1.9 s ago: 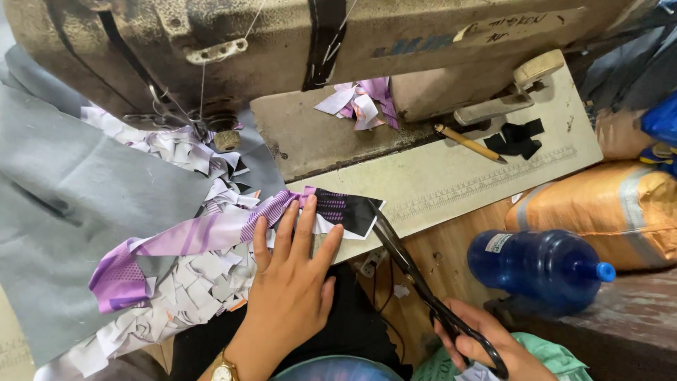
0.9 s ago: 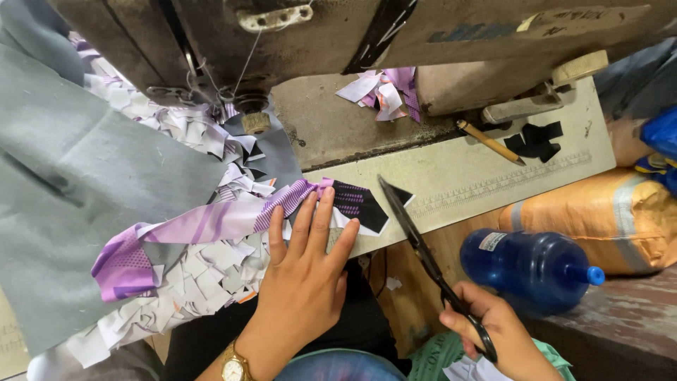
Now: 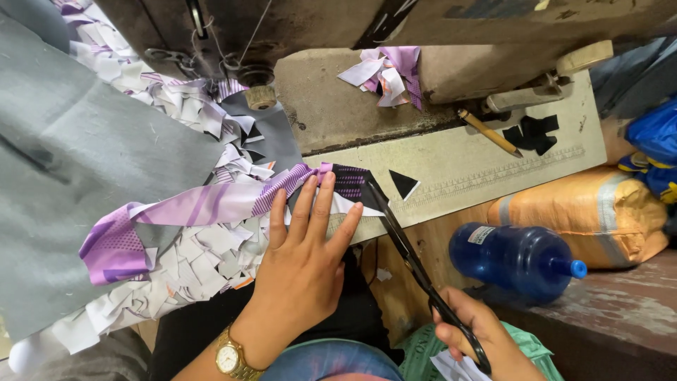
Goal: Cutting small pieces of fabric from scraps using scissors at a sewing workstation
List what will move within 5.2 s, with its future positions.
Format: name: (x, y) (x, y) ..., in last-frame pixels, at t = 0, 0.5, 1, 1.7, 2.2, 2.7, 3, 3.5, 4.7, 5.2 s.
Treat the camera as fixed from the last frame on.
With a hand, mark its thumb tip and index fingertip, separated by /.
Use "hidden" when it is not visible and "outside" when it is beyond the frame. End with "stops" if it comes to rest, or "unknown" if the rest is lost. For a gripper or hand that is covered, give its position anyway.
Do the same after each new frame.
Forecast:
black tailor's scissors: (421, 275) (417, 266) (424, 257) (421, 287) (418, 270) (414, 260) (424, 250) (417, 290) (405, 254) (423, 276)
left hand: (333, 267)/(359, 209) (334, 268)/(357, 212) (336, 269)/(356, 208) (336, 267)/(349, 207) (338, 262)/(354, 206) (335, 266)/(354, 214) (334, 267)/(357, 211) (336, 262)/(345, 207) (338, 270)/(349, 220) (335, 264)/(346, 210)
right hand: (434, 326)/(435, 324) (426, 315)/(426, 310) (430, 300)/(443, 303) (442, 333)/(426, 331) (425, 316)/(433, 316) (419, 303)/(429, 303) (429, 292)/(441, 298) (451, 341)/(429, 309) (410, 297)/(426, 297) (441, 325)/(432, 322)

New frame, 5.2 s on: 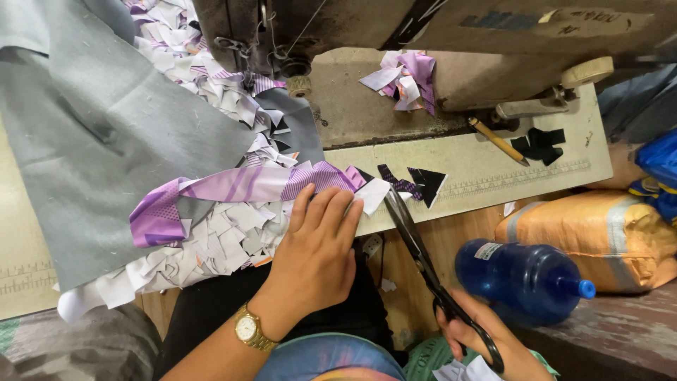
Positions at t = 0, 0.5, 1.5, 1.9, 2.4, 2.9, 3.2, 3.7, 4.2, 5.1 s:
black tailor's scissors: (429, 275) (415, 276) (421, 263) (431, 260) (429, 245) (479, 257) (485, 271) (465, 258) (465, 261) (419, 283)
purple patterned fabric strip: (250, 184) (253, 186) (255, 184) (265, 186) (263, 189) (279, 191) stops
bunch of black fabric offcuts: (418, 185) (418, 185) (418, 185) (418, 185) (418, 185) (426, 178) (444, 98) (412, 86) stops
left hand: (347, 252)/(361, 201) (346, 259)/(362, 213) (347, 260)/(362, 214) (349, 250)/(365, 190) (346, 249)/(362, 198) (422, 207)/(443, 195) (419, 128)/(445, 113) unknown
right hand: (445, 322)/(437, 321) (426, 320)/(429, 319) (427, 303)/(443, 306) (439, 299)/(444, 309) (430, 282)/(443, 292) (489, 300)/(476, 310) (494, 307)/(480, 314) (476, 296)/(467, 307) (474, 302)/(466, 309) (443, 334)/(426, 327)

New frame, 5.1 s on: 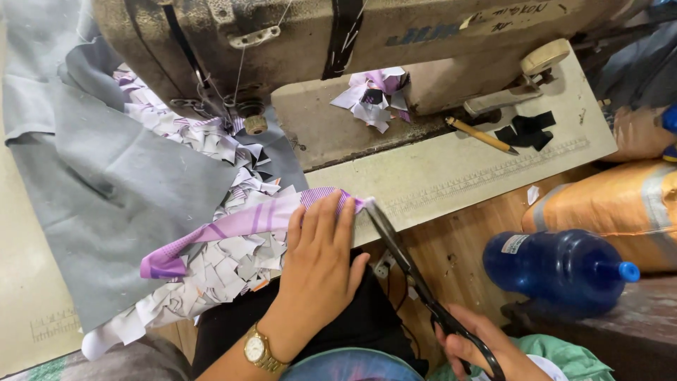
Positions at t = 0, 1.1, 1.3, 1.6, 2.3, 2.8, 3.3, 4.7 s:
black tailor's scissors: (421, 287) (409, 295) (396, 279) (400, 283) (389, 273) (413, 248) (442, 277) (445, 296)
purple patterned fabric strip: (257, 218) (253, 220) (247, 221) (245, 223) (244, 224) (246, 222) (302, 212) (312, 188)
small purple and white fabric offcut: hidden hidden hidden hidden hidden (393, 174) (408, 174) (408, 174)
left hand: (367, 254)/(349, 202) (361, 257)/(329, 203) (359, 258)/(328, 203) (359, 259)/(324, 198) (359, 259)/(324, 197) (360, 255)/(330, 196) (316, 227)/(304, 197) (366, 246)/(359, 209)
right hand: (447, 336)/(435, 330) (435, 340)/(417, 330) (414, 322)/(403, 327) (423, 324)/(411, 333) (405, 315)/(400, 320) (420, 286)/(434, 302) (458, 321)/(453, 328) (466, 339)/(460, 319)

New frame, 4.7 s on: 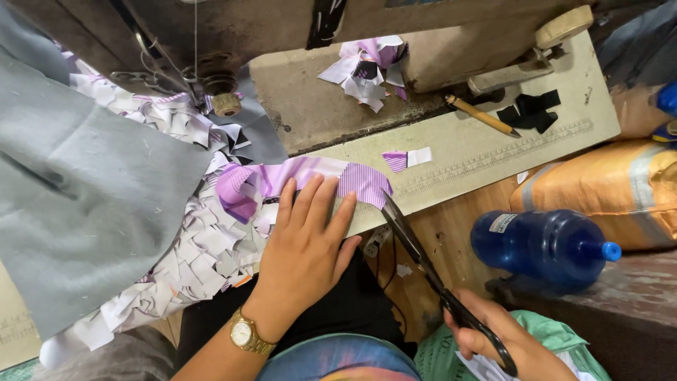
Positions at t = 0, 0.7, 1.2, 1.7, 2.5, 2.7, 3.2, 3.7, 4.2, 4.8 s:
black tailor's scissors: (439, 283) (432, 273) (417, 253) (429, 252) (448, 229) (466, 230) (450, 248) (419, 273) (420, 283) (405, 249)
purple patterned fabric strip: (300, 175) (299, 172) (297, 173) (291, 174) (289, 172) (288, 171) (293, 172) (286, 173) stops
left hand: (360, 235)/(352, 196) (359, 232)/(351, 194) (357, 234)/(351, 195) (359, 234)/(338, 189) (360, 233)/(332, 181) (360, 233)/(335, 182) (361, 235)/(335, 183) (360, 234)/(335, 183) (360, 235)/(333, 179) (360, 236)/(336, 186)
right hand: (459, 328)/(452, 305) (443, 318)/(450, 321) (424, 295)/(437, 297) (442, 295)/(446, 302) (517, 252)/(468, 280) (533, 257)/(476, 280) (502, 286)/(465, 304) (451, 318)/(436, 326) (459, 333)/(439, 339) (416, 295)/(423, 296)

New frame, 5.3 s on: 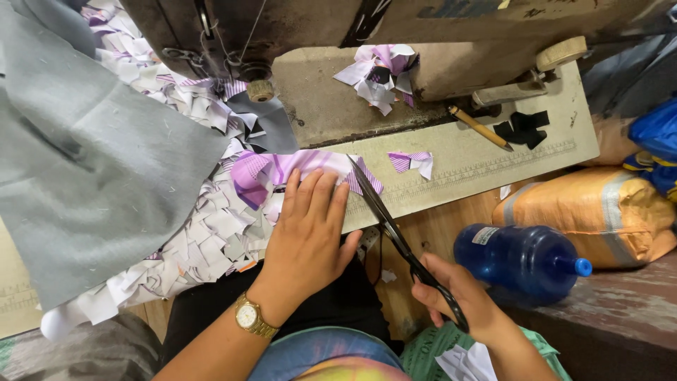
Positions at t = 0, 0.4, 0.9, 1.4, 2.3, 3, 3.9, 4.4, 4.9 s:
black tailor's scissors: (404, 248) (412, 231) (427, 270) (396, 247) (398, 233) (426, 264) (410, 271) (394, 245) (391, 239)
right hand: (411, 285)/(425, 290) (415, 269)/(431, 279) (454, 314)/(438, 319) (413, 293)/(410, 296) (406, 272)/(420, 278) (455, 309)/(436, 316) (449, 310)/(424, 319) (405, 288)/(413, 291) (400, 280)/(412, 286)

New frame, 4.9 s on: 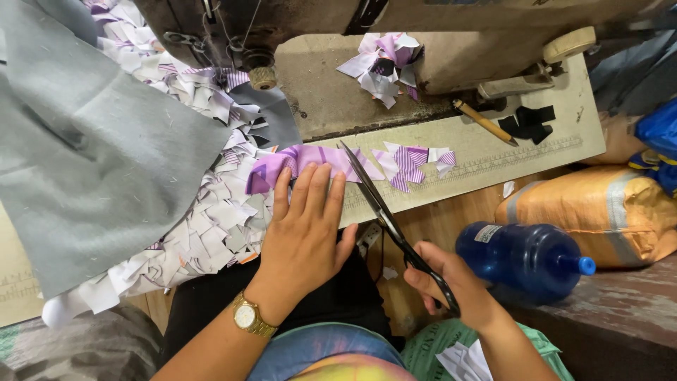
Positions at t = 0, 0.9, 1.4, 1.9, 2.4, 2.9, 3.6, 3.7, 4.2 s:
black tailor's scissors: (396, 232) (411, 267) (413, 265) (404, 234) (400, 246) (402, 266) (387, 232) (388, 232) (410, 249)
purple patterned fabric strip: (299, 163) (308, 169) (308, 163) (306, 160) (301, 158) (303, 158) (304, 157) (300, 157) (315, 162)
left hand: (357, 225)/(342, 174) (340, 225)/(329, 180) (344, 224)/(324, 171) (345, 222)/(324, 167) (344, 223)/(322, 164) (345, 224)/(323, 163) (345, 223)/(326, 165) (344, 224)/(325, 166) (339, 224)/(344, 166)
right hand: (405, 273)/(416, 279) (443, 309)/(424, 313) (447, 312)/(427, 320) (426, 281)/(412, 285) (437, 293)/(411, 299) (440, 307)/(416, 317) (393, 274)/(403, 278) (395, 273)/(410, 279) (433, 293)/(423, 301)

